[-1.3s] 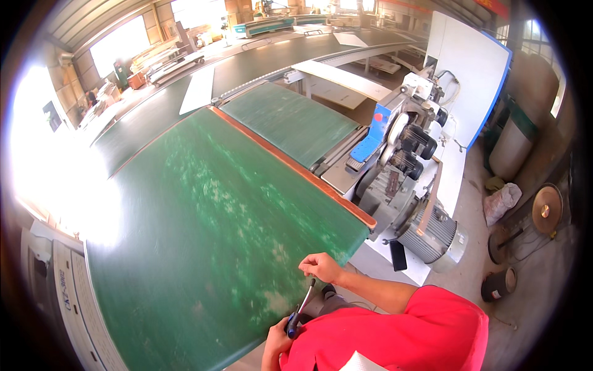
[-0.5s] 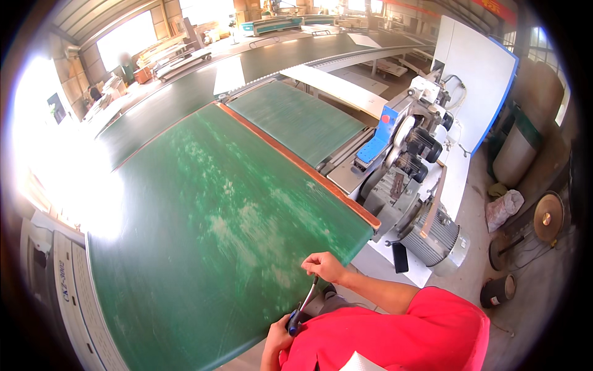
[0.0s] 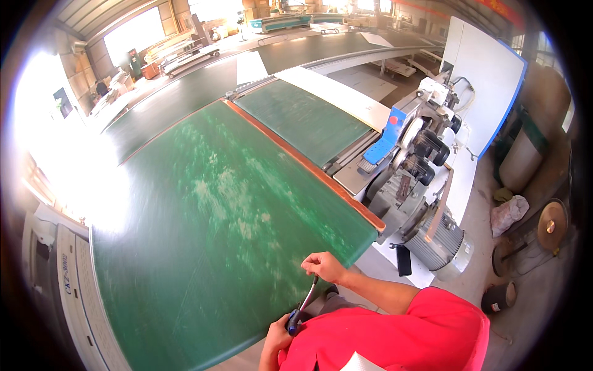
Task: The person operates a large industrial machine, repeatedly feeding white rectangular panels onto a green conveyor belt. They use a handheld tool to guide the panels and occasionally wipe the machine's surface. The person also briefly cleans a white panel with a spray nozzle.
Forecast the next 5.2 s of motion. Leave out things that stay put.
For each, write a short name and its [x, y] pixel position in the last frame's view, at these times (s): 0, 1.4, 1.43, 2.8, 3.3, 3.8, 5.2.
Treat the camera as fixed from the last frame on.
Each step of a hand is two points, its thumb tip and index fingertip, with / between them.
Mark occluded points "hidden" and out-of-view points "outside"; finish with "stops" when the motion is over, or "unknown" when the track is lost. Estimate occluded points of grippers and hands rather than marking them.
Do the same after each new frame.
blue-handled screwdriver: [300, 309] [305, 231] [309, 233] [262, 291] [264, 295] [306, 296] [310, 301]
long white rectangular panel: [335, 95] [311, 120] [310, 121] [217, 133] [260, 65] stops
left hand: [305, 325]/[297, 317] [303, 247]/[298, 245] [305, 249]/[299, 247] [275, 309]/[268, 308] [273, 316]/[268, 313] [304, 316]/[299, 306] [312, 320]/[303, 314]
right hand: [304, 265]/[303, 267] [347, 142]/[352, 133] [346, 142]/[351, 133] [253, 252]/[248, 238] [295, 262]/[291, 257] [329, 245]/[325, 244] [323, 250]/[320, 252]

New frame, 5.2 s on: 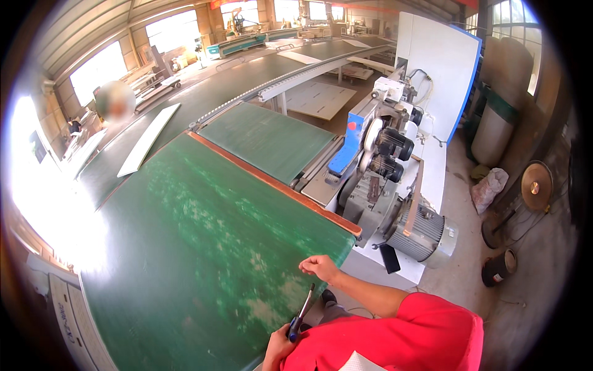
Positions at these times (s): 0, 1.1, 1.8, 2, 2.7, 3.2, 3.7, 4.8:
blue-handled screwdriver: [300, 315] [299, 316] [298, 316] [297, 317] [297, 316] [297, 314] [295, 313] [314, 276]
left hand: [307, 334]/[296, 330] [306, 334]/[296, 328] [304, 336]/[293, 328] [304, 336]/[293, 327] [304, 336]/[293, 329] [302, 334]/[292, 328] [303, 330]/[294, 325] [326, 288]/[312, 285]
right hand: [303, 264]/[301, 267] [303, 266]/[300, 269] [301, 267]/[298, 269] [301, 267]/[298, 270] [300, 268]/[297, 270] [299, 267]/[296, 268] [296, 264]/[294, 266] [294, 230]/[291, 234]

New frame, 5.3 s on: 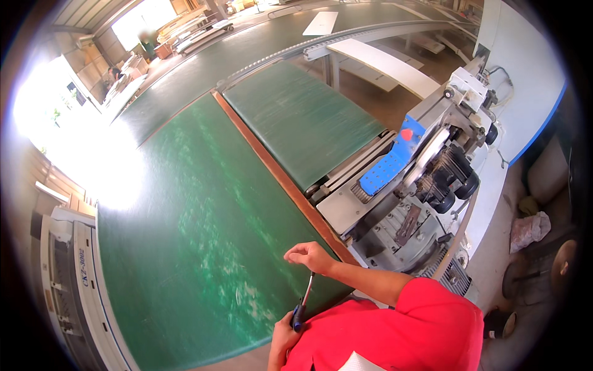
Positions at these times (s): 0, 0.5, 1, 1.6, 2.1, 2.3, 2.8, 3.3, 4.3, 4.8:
blue-handled screwdriver: [303, 303] [303, 300] [303, 299] [301, 302] [300, 301] [301, 300] [293, 300] [279, 306] [241, 335] [268, 337]
long white rectangular panel: [385, 63] [385, 63] [385, 63] [385, 63] [385, 63] [385, 63] [271, 140] [214, 193] [139, 172] [139, 172]
left hand: [308, 323]/[298, 311] [308, 320]/[298, 307] [307, 321]/[299, 309] [304, 322]/[296, 310] [305, 321]/[295, 309] [304, 319]/[294, 309] [297, 318]/[287, 308] [282, 325]/[274, 315] [246, 351]/[243, 347] [270, 353]/[267, 349]
right hand: [290, 256]/[287, 257] [289, 254]/[286, 255] [288, 258]/[285, 258] [287, 257]/[284, 258] [297, 213]/[295, 211] [325, 159]/[325, 149] [328, 143]/[334, 132] [277, 184]/[279, 174] [263, 312]/[257, 302] [284, 325]/[279, 315]

